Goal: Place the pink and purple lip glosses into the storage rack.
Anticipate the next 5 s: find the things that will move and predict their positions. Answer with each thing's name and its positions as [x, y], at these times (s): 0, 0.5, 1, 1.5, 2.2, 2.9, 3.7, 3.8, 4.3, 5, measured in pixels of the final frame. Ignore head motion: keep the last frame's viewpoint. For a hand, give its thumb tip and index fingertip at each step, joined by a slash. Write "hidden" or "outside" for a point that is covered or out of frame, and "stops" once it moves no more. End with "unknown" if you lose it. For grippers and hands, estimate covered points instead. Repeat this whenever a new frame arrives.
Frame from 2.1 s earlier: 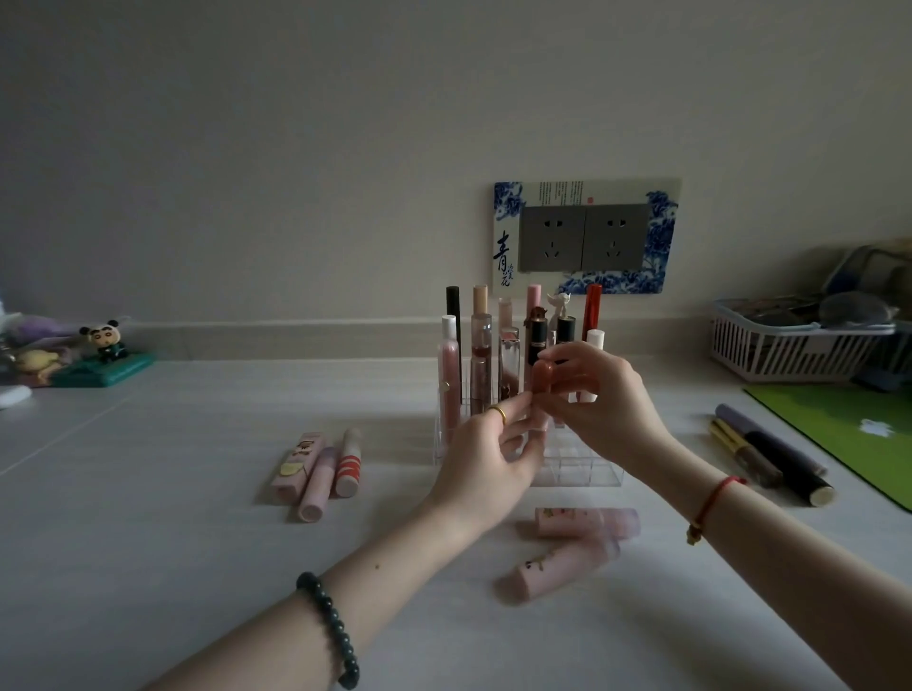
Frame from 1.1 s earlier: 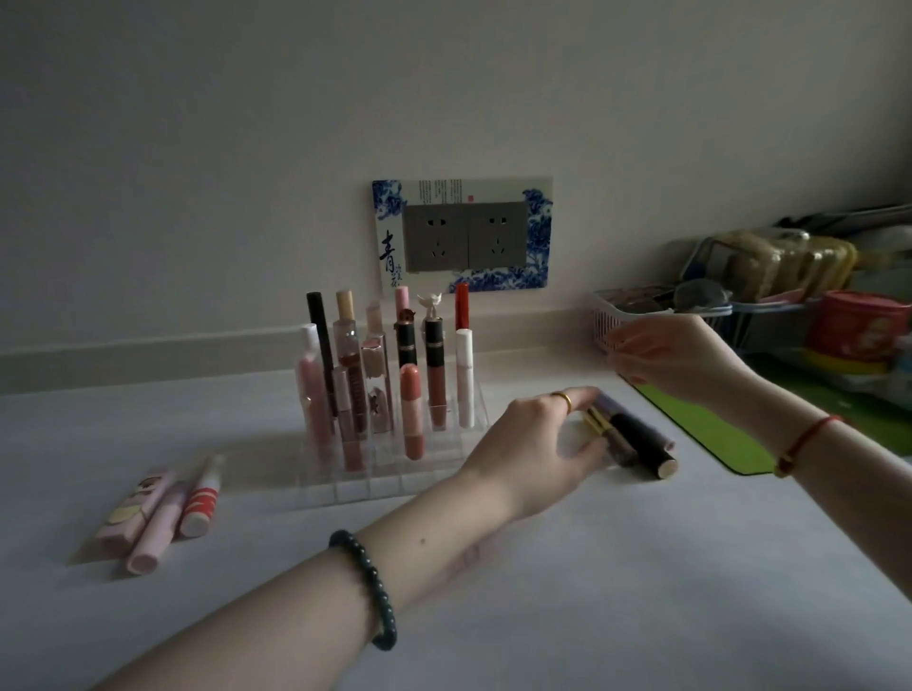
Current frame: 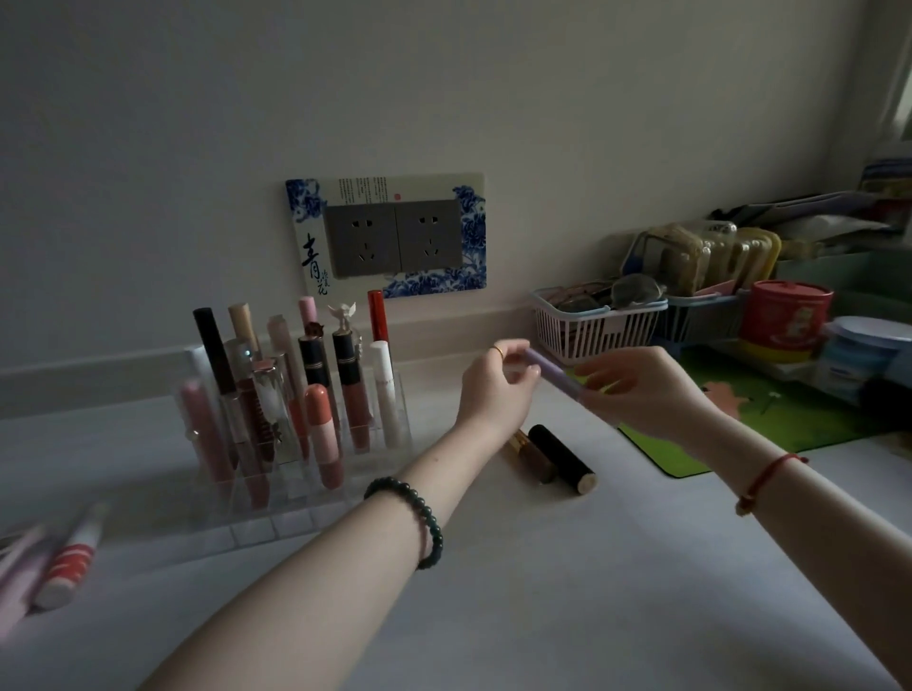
purple lip gloss tube: [560, 376] [471, 355] [352, 375] [353, 413] [346, 423] [342, 416] [337, 409] stops
white lip gloss with red stripes: [70, 563] [70, 563] [70, 563] [70, 563] [70, 563] [70, 563] [70, 562] [77, 560] [40, 497] [186, 465]
left hand: [534, 361]/[528, 339] [451, 362]/[465, 332] [340, 459]/[347, 384] [348, 494]/[346, 412] [337, 483]/[349, 420] [84, 467]/[91, 423] [63, 583]/[43, 480] [72, 574]/[38, 480] [90, 537]/[77, 434] [210, 459]/[196, 422]
right hand: [572, 393]/[569, 368] [461, 382]/[456, 347] [349, 399]/[340, 370] [351, 438]/[346, 418] [353, 430]/[357, 401] [135, 457]/[126, 411] [72, 504]/[76, 481] [78, 501]/[79, 482] [28, 442]/[29, 392] [175, 429]/[181, 392]

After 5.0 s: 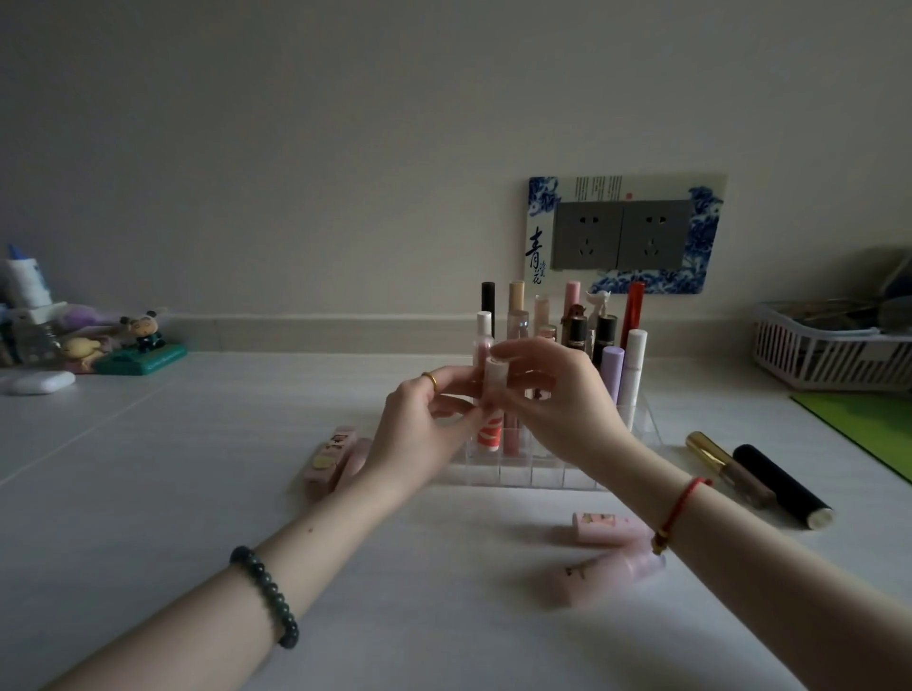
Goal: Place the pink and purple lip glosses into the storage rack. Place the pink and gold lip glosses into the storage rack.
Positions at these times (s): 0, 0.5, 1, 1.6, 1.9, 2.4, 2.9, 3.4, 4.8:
white lip gloss with red stripes: [493, 406] [488, 432] [487, 434] [475, 431] stops
square pink cartoon lip gloss: [328, 460] [328, 460] [328, 460] [328, 460] [328, 460] [328, 460] [331, 448] [443, 371] [516, 429]
left hand: [497, 406]/[497, 374] [486, 425]/[488, 397] [488, 428]/[488, 397] [462, 399]/[456, 368] [355, 365]/[345, 332] [337, 498]/[326, 409] [335, 479]/[335, 417] [456, 420]/[445, 340] [508, 403]/[516, 371]
right hand: [484, 376]/[486, 347] [481, 408]/[478, 372] [479, 412]/[477, 372] [483, 386]/[480, 346] [424, 384]/[415, 348] [334, 428]/[343, 402] [330, 416]/[334, 398] [435, 357]/[448, 297] [511, 423]/[505, 378]

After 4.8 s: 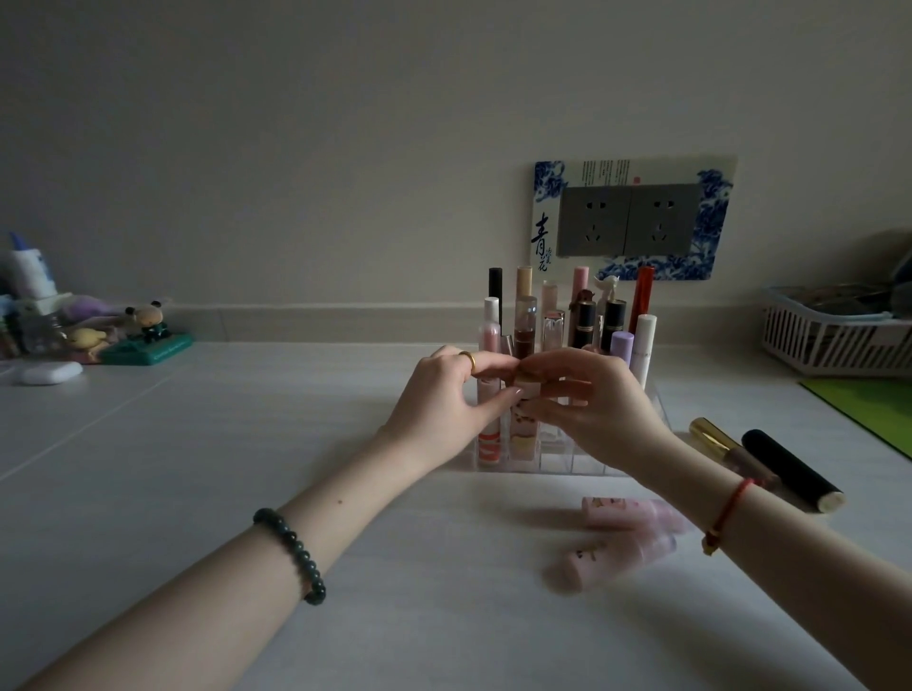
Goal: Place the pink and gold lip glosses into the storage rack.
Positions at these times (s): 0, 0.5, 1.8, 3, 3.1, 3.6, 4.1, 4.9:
pink lip gloss with frosted cap: hidden hidden [374, 464] [570, 367] [572, 382] [565, 409] [560, 426] hidden
left hand: [517, 389]/[525, 357] [516, 391]/[521, 349] [380, 488]/[370, 459] [566, 380]/[570, 353] [561, 390]/[569, 361] [554, 428]/[568, 369] [550, 436]/[556, 376] [676, 432]/[679, 375]
right hand: [520, 409]/[514, 364] [521, 409]/[513, 368] [370, 427]/[368, 411] [561, 361]/[552, 316] [564, 374]/[552, 330] [561, 403]/[549, 364] [556, 417]/[544, 386] [717, 365]/[708, 335]

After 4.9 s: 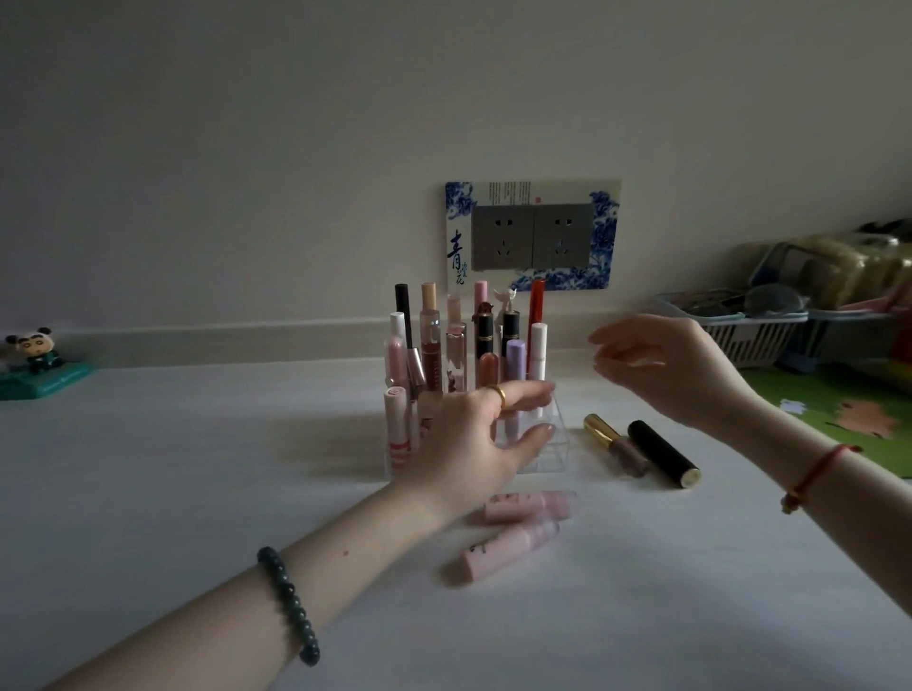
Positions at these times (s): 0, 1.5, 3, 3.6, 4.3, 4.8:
gold-capped brown lip gloss: [616, 445] [561, 353] [544, 403] stops
pink lip gloss with frosted cap: [530, 506] [530, 506] [530, 506] [530, 505] [503, 390] [493, 421]
left hand: [555, 427]/[557, 377] [564, 389]/[565, 362] [524, 440]/[539, 398] [504, 511]/[517, 486] [507, 429]/[507, 373] [502, 449]/[504, 384]
right hand: [594, 366]/[586, 340] [559, 321]/[555, 294] [558, 389]/[550, 365] [547, 509]/[533, 486] [504, 367]/[502, 336] [488, 400]/[484, 377]

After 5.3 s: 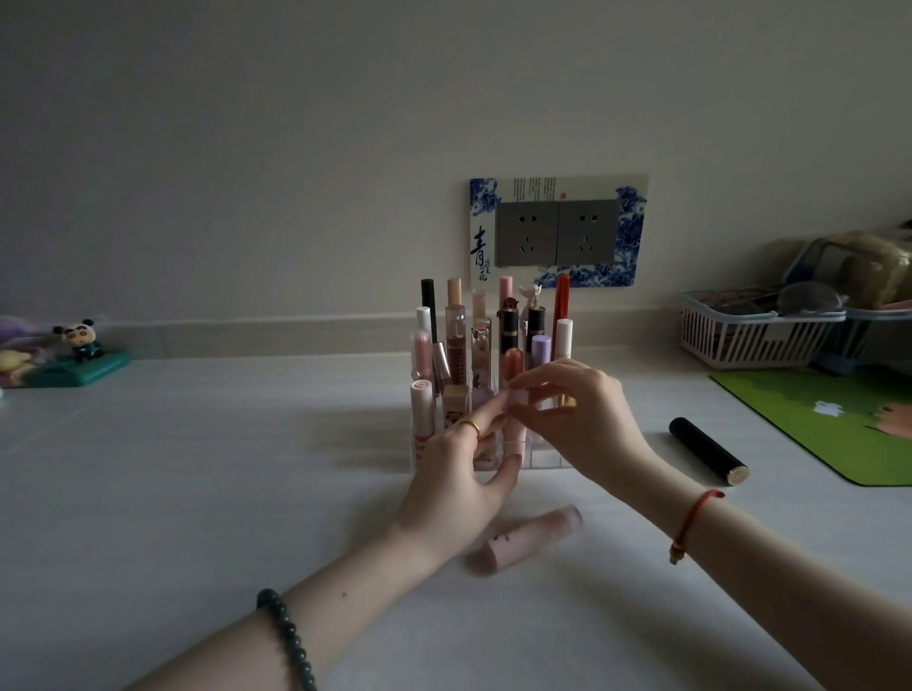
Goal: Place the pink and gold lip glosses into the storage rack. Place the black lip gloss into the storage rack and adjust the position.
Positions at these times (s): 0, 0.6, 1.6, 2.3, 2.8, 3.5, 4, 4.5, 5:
pink lip gloss with frosted cap: [533, 539] [533, 539] [552, 391] [546, 417] [545, 421] [543, 433] stops
black lip gloss with gold end: [708, 450] [708, 450] [708, 450] [708, 450] [708, 450] [708, 450] [706, 451] [650, 373] [578, 389]
left hand: [525, 444]/[527, 384] [554, 546]/[532, 496] [562, 395]/[564, 379] [555, 412]/[547, 349] [561, 411]/[556, 345] [698, 443]/[672, 402] [719, 453]/[705, 455] [632, 380]/[642, 336] [565, 380]/[590, 350]
right hand: [511, 409]/[508, 382] [546, 480]/[532, 460] [551, 377]/[555, 346] [541, 392]/[538, 371] [546, 402]/[548, 369] [690, 421]/[697, 408] [683, 437]/[684, 416] [642, 374]/[645, 333] [575, 389]/[572, 356]

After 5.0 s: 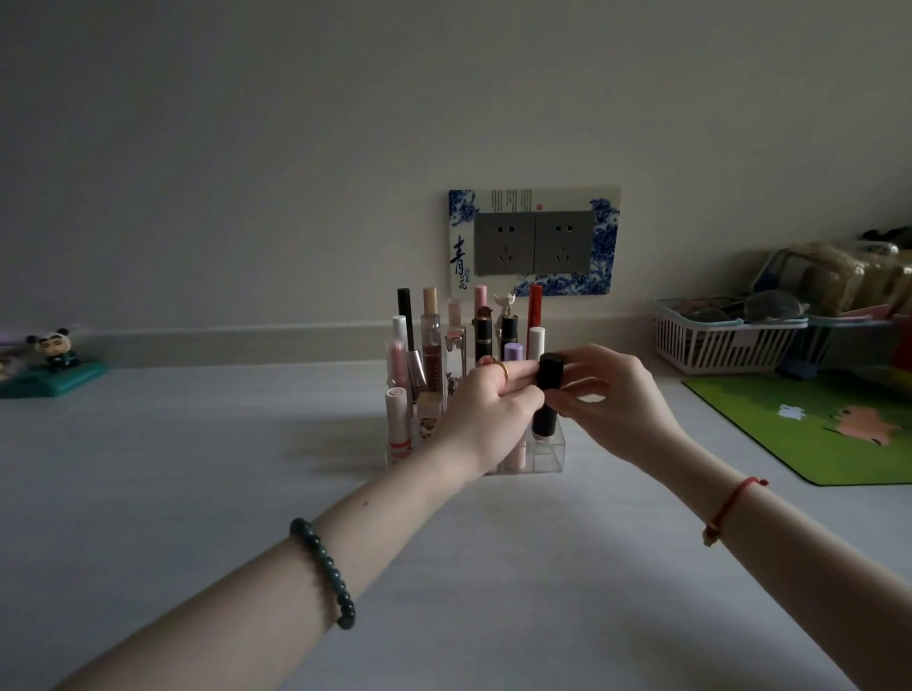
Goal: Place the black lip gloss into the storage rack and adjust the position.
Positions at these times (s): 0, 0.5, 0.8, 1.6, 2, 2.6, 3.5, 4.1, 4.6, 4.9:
black lip gloss with gold end: [547, 395] [544, 423] stops
left hand: [534, 386]/[559, 357] [542, 382]/[543, 355] [541, 371]/[542, 346] [373, 351]/[380, 335] [407, 408]/[396, 384] [431, 448]/[413, 405] [429, 453]/[410, 397] stops
right hand: [546, 395]/[542, 363] [538, 424]/[540, 394] [540, 427]/[539, 397] [460, 321]/[446, 302] [410, 350]/[398, 332] [406, 360]/[415, 349] [423, 330]/[427, 327] [417, 286]/[414, 280] stops

